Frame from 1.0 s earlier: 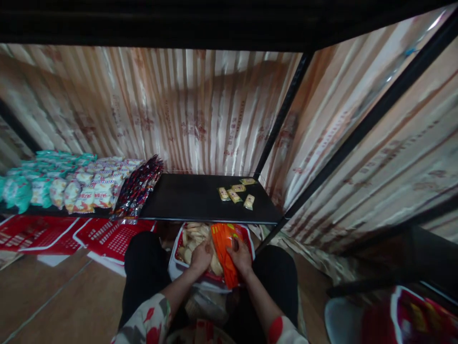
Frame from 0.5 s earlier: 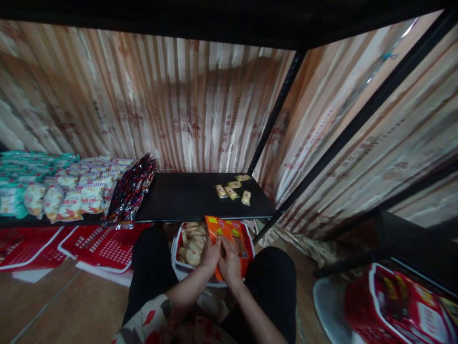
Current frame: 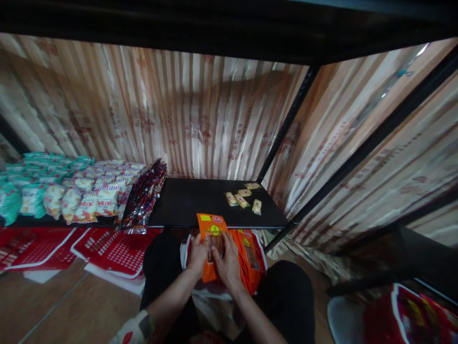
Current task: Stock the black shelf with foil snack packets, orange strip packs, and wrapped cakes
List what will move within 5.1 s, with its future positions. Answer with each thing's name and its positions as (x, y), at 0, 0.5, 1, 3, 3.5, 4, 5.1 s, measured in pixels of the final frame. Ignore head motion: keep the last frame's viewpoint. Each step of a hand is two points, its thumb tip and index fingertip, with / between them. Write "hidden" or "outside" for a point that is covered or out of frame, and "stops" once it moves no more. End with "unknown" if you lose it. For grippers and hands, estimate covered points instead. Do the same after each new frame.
orange strip snack pack: (213, 246) (203, 229) (200, 223) (190, 208) (191, 198) (184, 187) (176, 181)
right hand: (215, 247)/(221, 234) (212, 225)/(213, 221) (202, 214)/(201, 207) (194, 207)/(198, 207) (195, 196)/(198, 196) (189, 184)/(190, 185) (185, 182)/(187, 177)

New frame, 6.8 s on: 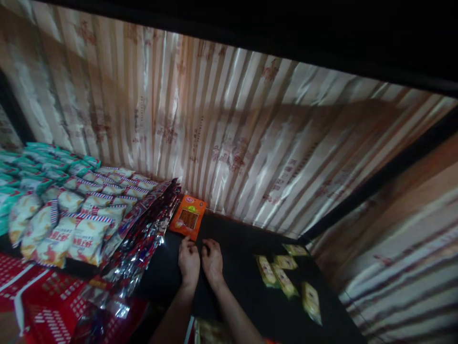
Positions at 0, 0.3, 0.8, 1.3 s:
right hand: (206, 248)/(201, 242) (222, 290)/(215, 278) outside outside

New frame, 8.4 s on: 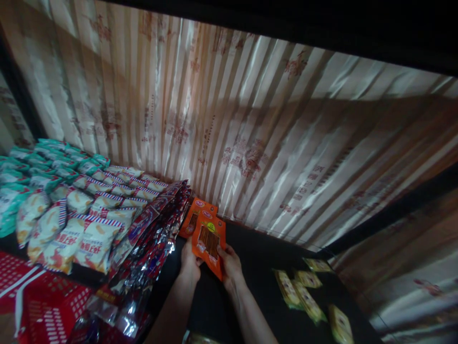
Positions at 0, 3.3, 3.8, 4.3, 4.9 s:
orange strip snack pack: (209, 243) (197, 228) stops
right hand: (217, 245)/(220, 243) (207, 236)/(208, 230) (214, 249)/(212, 240) (245, 311)/(237, 291) outside

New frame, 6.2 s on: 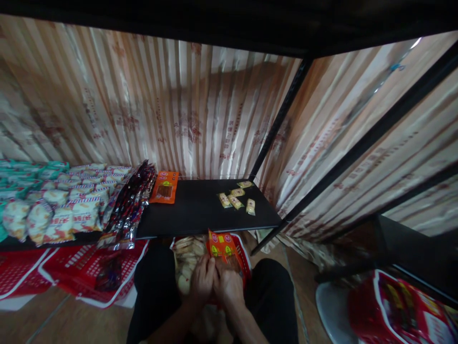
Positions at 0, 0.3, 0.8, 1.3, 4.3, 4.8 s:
orange strip snack pack: (214, 254) (208, 256) (199, 256) (196, 256) (193, 232) (179, 206)
left hand: (213, 265)/(215, 262) (203, 257)/(204, 255) (190, 247)/(192, 246) (187, 247)/(188, 245) (181, 221)/(186, 223) (168, 197)/(172, 197)
right hand: (216, 268)/(212, 269) (206, 270)/(201, 261) (209, 256)/(214, 241) (207, 252)/(206, 245) (198, 232)/(201, 231) (186, 205)/(189, 204)

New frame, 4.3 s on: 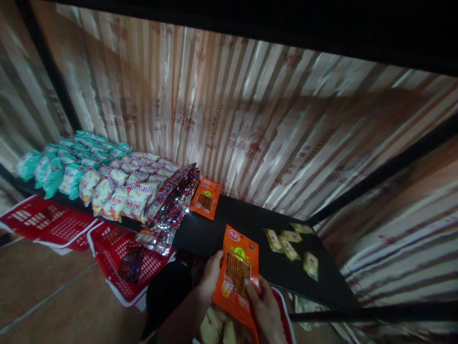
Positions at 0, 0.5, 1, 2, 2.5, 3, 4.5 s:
orange strip snack pack: (238, 274) (224, 231) (212, 212) (205, 202) stops
left hand: (224, 251)/(230, 257) (214, 215)/(219, 218) unknown
right hand: (246, 279)/(246, 275) (233, 233)/(233, 231) (219, 213)/(222, 211) (214, 206)/(215, 204) (212, 207)/(213, 203) (211, 207)/(213, 205) (199, 203)/(204, 196)

